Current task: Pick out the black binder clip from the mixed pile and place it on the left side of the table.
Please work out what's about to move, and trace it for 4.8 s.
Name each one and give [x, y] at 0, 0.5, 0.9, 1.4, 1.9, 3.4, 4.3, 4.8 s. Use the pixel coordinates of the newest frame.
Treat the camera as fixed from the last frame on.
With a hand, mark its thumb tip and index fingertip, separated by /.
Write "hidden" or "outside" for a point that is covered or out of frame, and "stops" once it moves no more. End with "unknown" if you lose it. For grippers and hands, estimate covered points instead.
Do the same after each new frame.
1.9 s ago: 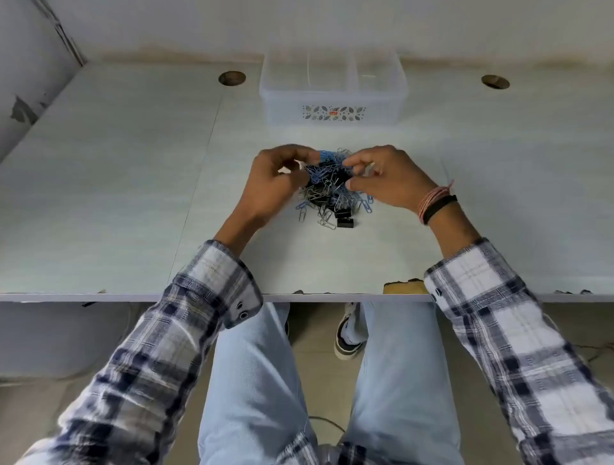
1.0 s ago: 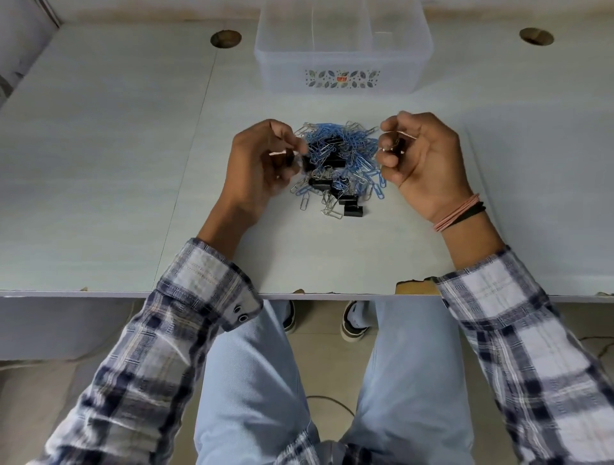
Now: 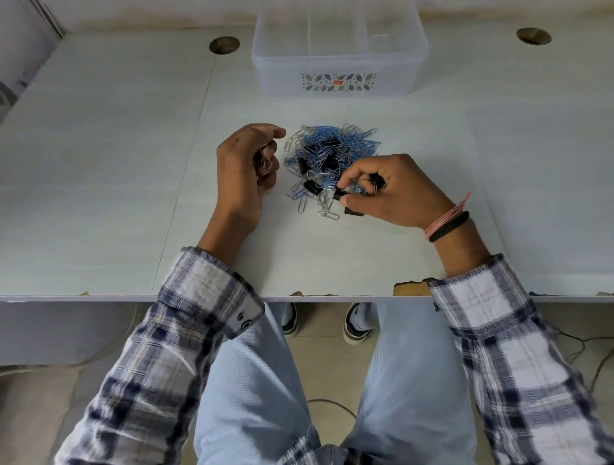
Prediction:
black binder clip: [377, 180] [374, 185] [374, 182] [380, 176] [381, 180] [424, 143] [428, 139] [428, 139]
black binder clip: [258, 159] [257, 164] [256, 166] [255, 162] [255, 164] [253, 137] stops
black binder clip: [264, 165] [266, 173] [265, 174] [263, 172] [262, 174] [257, 149] stops
black binder clip: [341, 195] [337, 192] [342, 192] [343, 181] [348, 187] [429, 147] [436, 147] [436, 147]
black binder clip: [353, 212] [353, 212] [353, 212] [353, 212] [353, 212] [353, 212] [369, 199] [368, 221]
left hand: [270, 139]/[285, 141] [274, 132]/[258, 156] [274, 130]/[258, 154] [273, 131]/[260, 152] [270, 131]/[260, 152] [260, 153]/[259, 129] [309, 189]/[312, 175] [297, 191]/[304, 169]
right hand: [343, 196]/[343, 189] [339, 192]/[350, 195] [329, 196]/[348, 187] [348, 173]/[352, 187] [352, 191]/[339, 173] [426, 140]/[419, 129] [358, 198]/[355, 202] [368, 210]/[359, 190]

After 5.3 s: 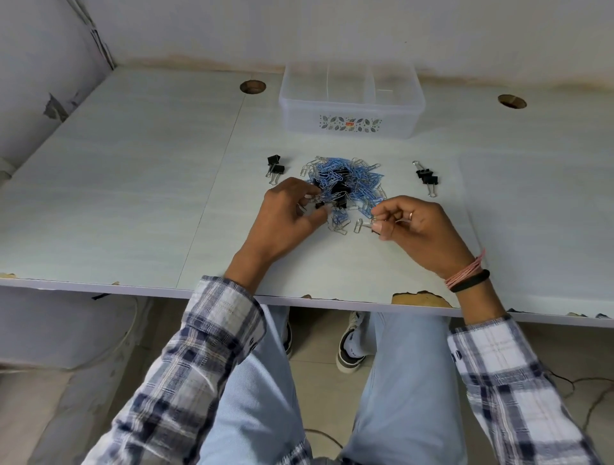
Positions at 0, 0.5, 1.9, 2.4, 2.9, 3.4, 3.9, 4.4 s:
black binder clip: [378, 228] [386, 198] hidden hidden hidden hidden hidden hidden
black binder clip: hidden hidden [343, 206] [300, 193] [306, 178] [304, 176] [302, 175] [299, 174]
left hand: [328, 206]/[320, 194] [317, 203]/[317, 206] [360, 211]/[333, 203] [319, 184]/[324, 193] [299, 178]/[310, 192] [294, 176]/[309, 189] [293, 175]/[310, 188] [290, 176]/[307, 185]
right hand: [377, 225]/[374, 214] [370, 182]/[363, 182] [335, 182]/[349, 185] [363, 182]/[363, 187] [344, 181]/[344, 182] [337, 177]/[342, 174] [333, 175]/[335, 177] [326, 173]/[333, 175]

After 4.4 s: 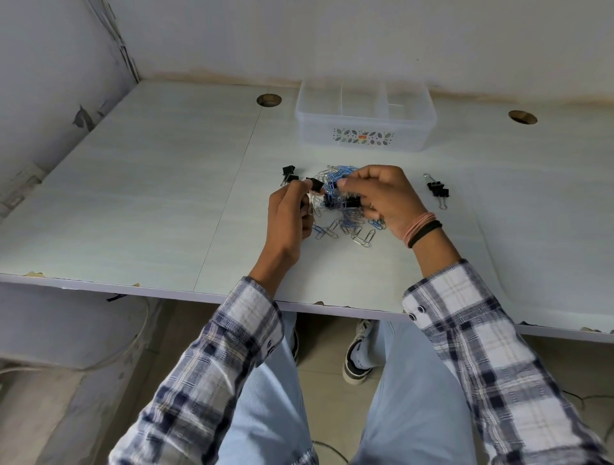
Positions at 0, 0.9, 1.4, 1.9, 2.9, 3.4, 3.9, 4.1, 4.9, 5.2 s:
black binder clip: [315, 185] [285, 157] [294, 170] hidden hidden hidden hidden hidden hidden hidden
black binder clip: hidden [351, 201] [351, 201] [346, 202] [369, 241] [380, 260] [399, 270] [394, 264] hidden hidden
black binder clip: hidden [352, 180] [352, 180] [352, 180] [350, 181] [353, 182] [350, 179] [359, 179] [358, 178] [362, 165]
left hand: [306, 186]/[321, 195] [286, 153]/[281, 168] [298, 165]/[285, 164] [328, 205]/[331, 187] [310, 176]/[322, 169] [317, 175]/[328, 167] [409, 281]/[398, 263] [404, 271]/[399, 261] [328, 184]/[327, 183] [332, 180]/[331, 181]
right hand: [341, 184]/[347, 186] [438, 181]/[436, 191] [426, 181]/[424, 172] [350, 206]/[350, 200] [361, 182]/[361, 176] [349, 186]/[351, 181] [345, 188]/[354, 185] [346, 186]/[354, 190] [352, 185]/[348, 177] [361, 158]/[362, 159]

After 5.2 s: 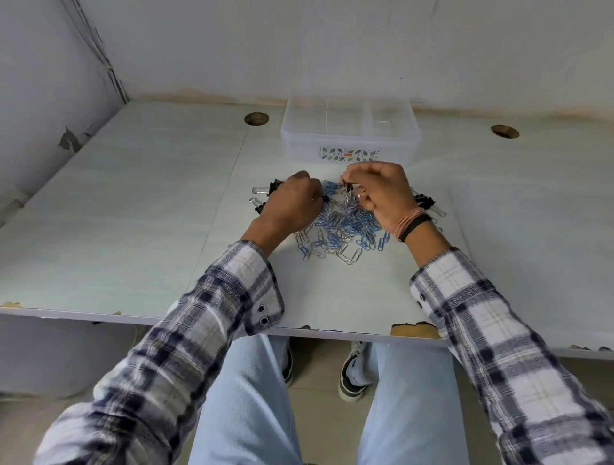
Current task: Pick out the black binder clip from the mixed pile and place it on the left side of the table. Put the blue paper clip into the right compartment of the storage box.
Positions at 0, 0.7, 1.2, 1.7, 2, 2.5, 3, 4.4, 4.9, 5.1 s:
black binder clip: [347, 184] [377, 182] [423, 198] [419, 199] [411, 208] hidden hidden hidden hidden hidden
black binder clip: [325, 198] [324, 179] [294, 181] [265, 183] hidden hidden hidden hidden hidden hidden
bunch of blue and silver paper clips: [339, 221] [339, 221] [339, 221] [339, 221] [339, 221] [344, 215] [347, 207] [396, 109] [387, 148] [387, 148]
left hand: [318, 199]/[318, 199] [318, 174]/[316, 190] [271, 178]/[266, 178] [273, 191]/[266, 184] [275, 189]/[269, 178] [334, 250]/[329, 199] [336, 219]/[338, 199] [383, 106]/[377, 105] [382, 111]/[383, 114] [382, 115]/[385, 113]
right hand: [346, 178]/[347, 178] [379, 178]/[376, 178] [417, 192]/[416, 195] [420, 210]/[423, 198] [421, 203]/[425, 191] [346, 240]/[348, 201] [343, 224]/[347, 211] [412, 109]/[411, 109] [426, 117]/[413, 112] [421, 122]/[416, 123]

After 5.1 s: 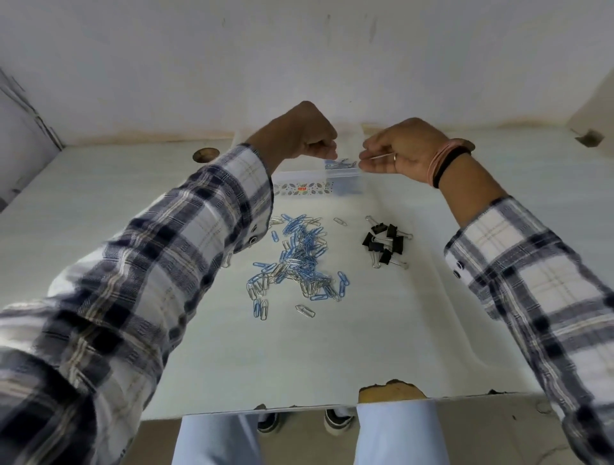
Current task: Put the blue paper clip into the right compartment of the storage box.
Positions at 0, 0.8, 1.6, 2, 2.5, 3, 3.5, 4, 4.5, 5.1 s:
bunch of blue and silver paper clips: [302, 247] [301, 251] [301, 249] [318, 230] [350, 147] [343, 166] hidden hidden hidden hidden
left hand: [330, 147]/[333, 144] [270, 233]/[294, 216] [280, 260]/[285, 254] [293, 227]/[293, 223] [326, 149]/[323, 137] [335, 150]/[334, 150] [273, 203]/[276, 198] [258, 240]/[286, 214] [257, 284]/[283, 253] [283, 265]/[289, 252]
right hand: [370, 152]/[366, 151] [315, 246]/[312, 231] [302, 259]/[305, 258] [315, 234]/[316, 230] [348, 142]/[348, 140] [369, 149]/[363, 146] [351, 208]/[345, 208] [322, 236]/[314, 212] [316, 274]/[315, 234] [288, 280]/[297, 262]

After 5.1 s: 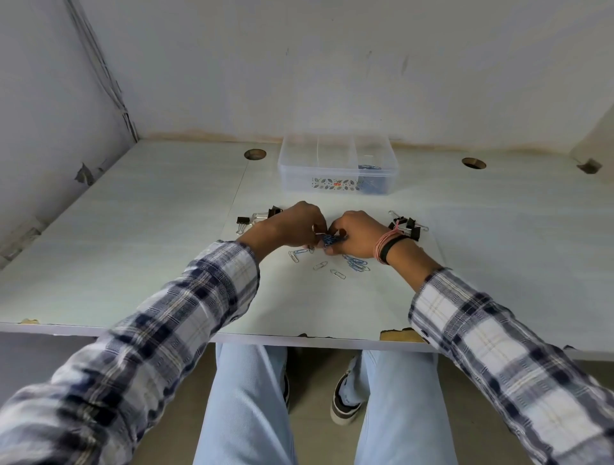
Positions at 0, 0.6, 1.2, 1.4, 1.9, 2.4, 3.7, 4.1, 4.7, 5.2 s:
bunch of blue and silver paper clips: [331, 238] [340, 230] [381, 153] [384, 152] [373, 166] hidden hidden hidden hidden hidden
bunch of blue and silver paper clips: hidden [317, 249] [317, 249] [317, 249] [317, 249] [317, 249] [322, 245] [340, 206] [376, 167] hidden
left hand: [320, 240]/[325, 232] [325, 231]/[327, 227] [369, 153]/[363, 152] [372, 153]/[369, 148] [359, 153]/[360, 153] [298, 262]/[322, 231] [310, 246]/[311, 245] [331, 208]/[326, 208] [371, 162]/[363, 158] [316, 245]/[332, 226]
right hand: [325, 250]/[331, 239] [342, 234]/[341, 234] [384, 149]/[388, 148] [380, 149]/[383, 147] [390, 159]/[390, 158] [359, 271]/[349, 248] [326, 249]/[326, 242] [353, 216]/[354, 215] [394, 158]/[393, 156] [352, 260]/[352, 237]

